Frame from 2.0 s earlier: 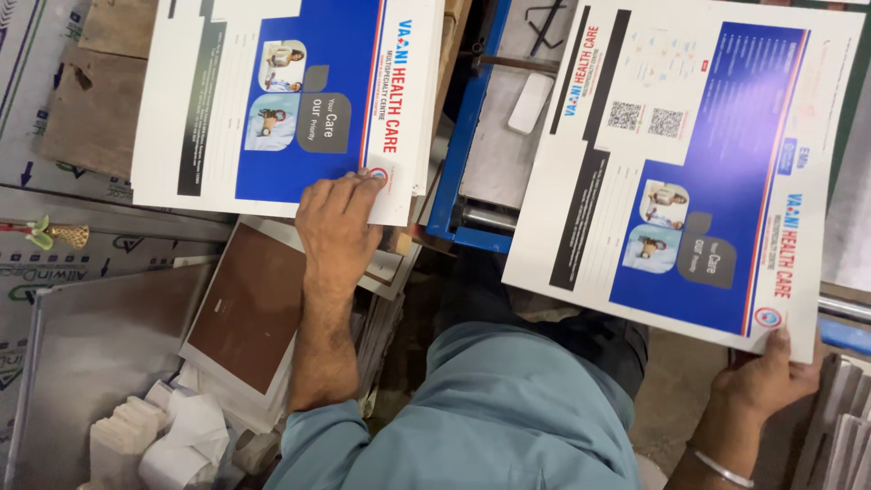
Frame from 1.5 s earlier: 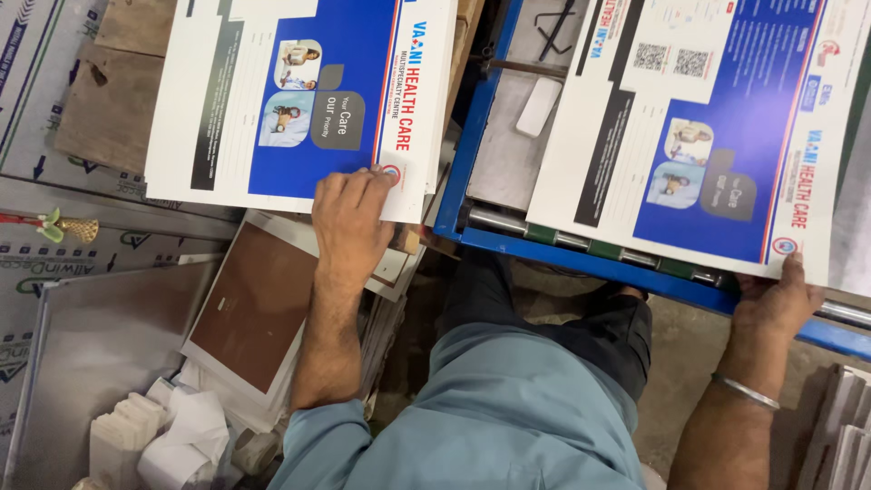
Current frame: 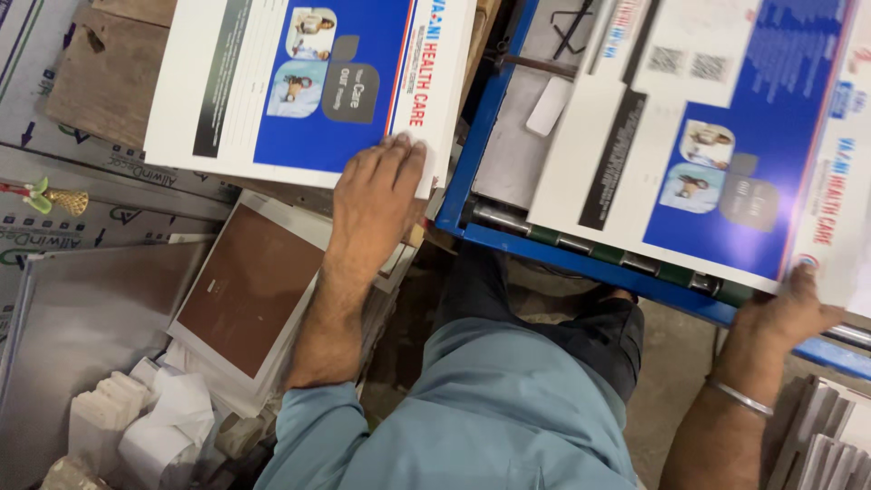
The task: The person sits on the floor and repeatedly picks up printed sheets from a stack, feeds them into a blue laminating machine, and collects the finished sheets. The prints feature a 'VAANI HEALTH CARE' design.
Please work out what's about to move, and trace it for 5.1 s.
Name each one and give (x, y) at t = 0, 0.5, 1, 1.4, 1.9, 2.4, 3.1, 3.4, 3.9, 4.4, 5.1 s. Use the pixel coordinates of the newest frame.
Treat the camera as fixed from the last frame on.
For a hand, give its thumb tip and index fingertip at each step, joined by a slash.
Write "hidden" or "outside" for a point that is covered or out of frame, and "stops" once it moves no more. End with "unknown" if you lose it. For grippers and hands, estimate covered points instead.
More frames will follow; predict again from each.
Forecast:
printed Vaani Health Care sheet: (714, 109) (700, 174) (713, 129) (725, 76) (801, 39) (801, 39) hidden hidden hidden hidden hidden
printed Vaani Health Care sheet: (316, 48) (312, 49) (318, 52) (319, 54) (412, 71) (619, 93) (699, 179) (700, 171) (716, 108) (717, 62) (717, 62)
printed Vaani Health Care sheet: hidden hidden hidden hidden (214, 35) (214, 35) (326, 44) (324, 42) (318, 49) (299, 58) (653, 90)
left hand: (414, 182)/(420, 142) (400, 181)/(400, 149) (401, 183)/(400, 160) (393, 198)/(401, 159) (510, 242)/(516, 191) (440, 203)/(414, 145) (390, 177)/(401, 153) (388, 183)/(399, 155) (392, 187)/(399, 153) (363, 167)/(367, 126) (431, 190)/(409, 130)
right hand: (805, 264)/(837, 262) (758, 339)/(781, 320) (788, 277)/(809, 267) (772, 262)/(755, 255) (586, 259)/(570, 229) (752, 232)/(778, 210) (768, 341)/(790, 322) (768, 330)/(787, 310) (781, 259)/(781, 250) (689, 253)/(680, 237) (754, 251)/(783, 227)

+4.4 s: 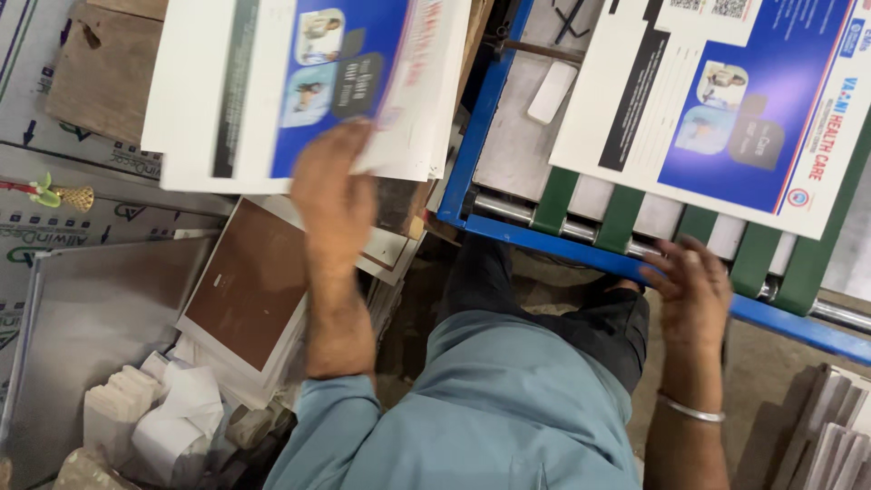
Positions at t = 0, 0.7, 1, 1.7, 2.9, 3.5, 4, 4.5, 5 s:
printed Vaani Health Care sheet: (299, 61) (656, 90) (742, 116) (702, 173) (737, 54) hidden hidden hidden hidden
printed Vaani Health Care sheet: hidden (312, 46) (316, 45) (326, 43) (438, 76) (704, 106) (708, 178) (707, 159) (715, 104)
printed Vaani Health Care sheet: hidden hidden hidden hidden (217, 49) (217, 49) (327, 43) (321, 48) (310, 54)
left hand: (364, 169)/(368, 129) (432, 191)/(410, 132) (409, 177)/(409, 141) (407, 177)/(413, 151) (529, 242)/(542, 202) (413, 174)/(407, 129) (401, 178)/(413, 149) stops
right hand: (692, 254)/(683, 238) (758, 252)/(787, 227) (821, 283)/(846, 265) (765, 330)/(792, 312) (586, 251)/(574, 215) (795, 268)/(826, 250) (772, 346)/(794, 330) (781, 323)/(805, 305) (793, 251)/(792, 243)

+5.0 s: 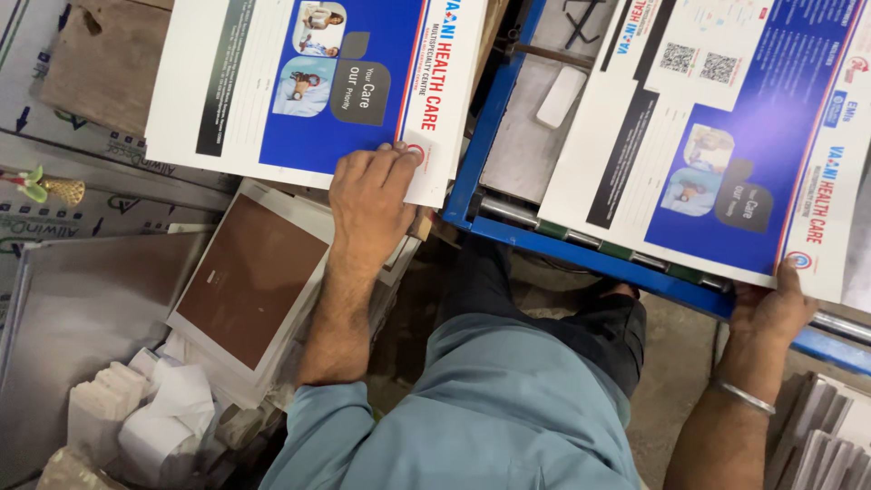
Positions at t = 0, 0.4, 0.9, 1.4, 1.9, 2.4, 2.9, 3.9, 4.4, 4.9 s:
printed Vaani Health Care sheet: (721, 109) (742, 54) (742, 54) hidden hidden hidden hidden hidden hidden hidden
printed Vaani Health Care sheet: (316, 52) (292, 46) (478, 85) (721, 111) (726, 161) (729, 132) (763, 61) (763, 61) hidden hidden
printed Vaani Health Care sheet: hidden hidden (239, 49) (239, 49) (324, 39) (316, 42) (323, 54) (584, 89) (739, 158) (710, 173)
printed Vaani Health Care sheet: hidden hidden hidden hidden hidden hidden hidden (301, 48) (333, 47) (322, 53)
left hand: (408, 181)/(416, 151) (358, 159)/(368, 124) (569, 297)/(578, 238) (419, 181)/(419, 134) (410, 196)/(414, 152) (415, 200)/(418, 157) (411, 199)/(400, 151) (488, 250)/(474, 189) (429, 195)/(425, 151) (417, 183)/(411, 152)
right hand: (793, 256)/(791, 249) (736, 265)/(726, 256) (618, 227)/(609, 205) (809, 274)/(840, 259) (771, 352)/(785, 336) (798, 288)/(815, 286) (750, 275)/(737, 263) (707, 240)/(724, 212) (794, 333)/(821, 319) (773, 337)/(796, 318)

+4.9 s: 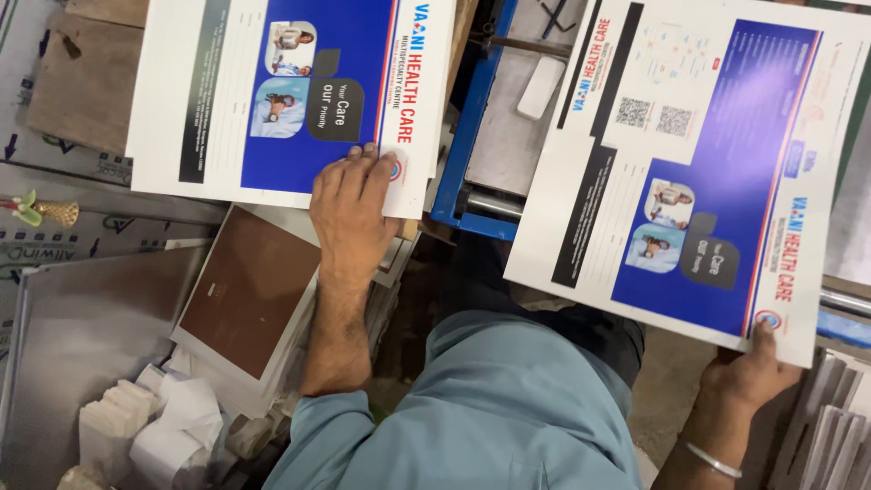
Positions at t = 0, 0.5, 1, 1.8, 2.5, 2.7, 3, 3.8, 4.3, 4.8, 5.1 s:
printed Vaani Health Care sheet: (685, 163) (691, 100) (726, 63) (726, 63) hidden hidden hidden hidden hidden hidden hidden
printed Vaani Health Care sheet: (293, 61) (289, 68) (289, 62) (552, 124) (677, 164) (685, 169) (707, 120) (625, 67) (625, 67) hidden hidden
printed Vaani Health Care sheet: hidden hidden hidden (260, 55) (285, 62) (293, 52) (292, 46) (272, 85) (427, 92) (673, 76) (687, 140)
printed Vaani Health Care sheet: hidden hidden hidden hidden hidden hidden hidden hidden (195, 106) (195, 106) (285, 77)
left hand: (399, 186)/(390, 155) (392, 189)/(391, 155) (370, 177)/(379, 135) (543, 300)/(544, 237) (387, 181)/(387, 149) (373, 174)/(366, 134) (376, 169)/(369, 147) (367, 201)/(363, 155) (533, 251)/(539, 204) (369, 178)/(366, 138) (379, 194)/(380, 151)
right hand: (763, 322)/(785, 302) (735, 249)/(727, 240) (659, 250)/(645, 233) (670, 241)/(677, 217) (736, 319)/(754, 303) (732, 330)/(747, 313) (747, 281)/(764, 260) (696, 259)/(686, 247) (561, 224)/(554, 194) (787, 232)/(787, 214) (764, 303)/(787, 279)

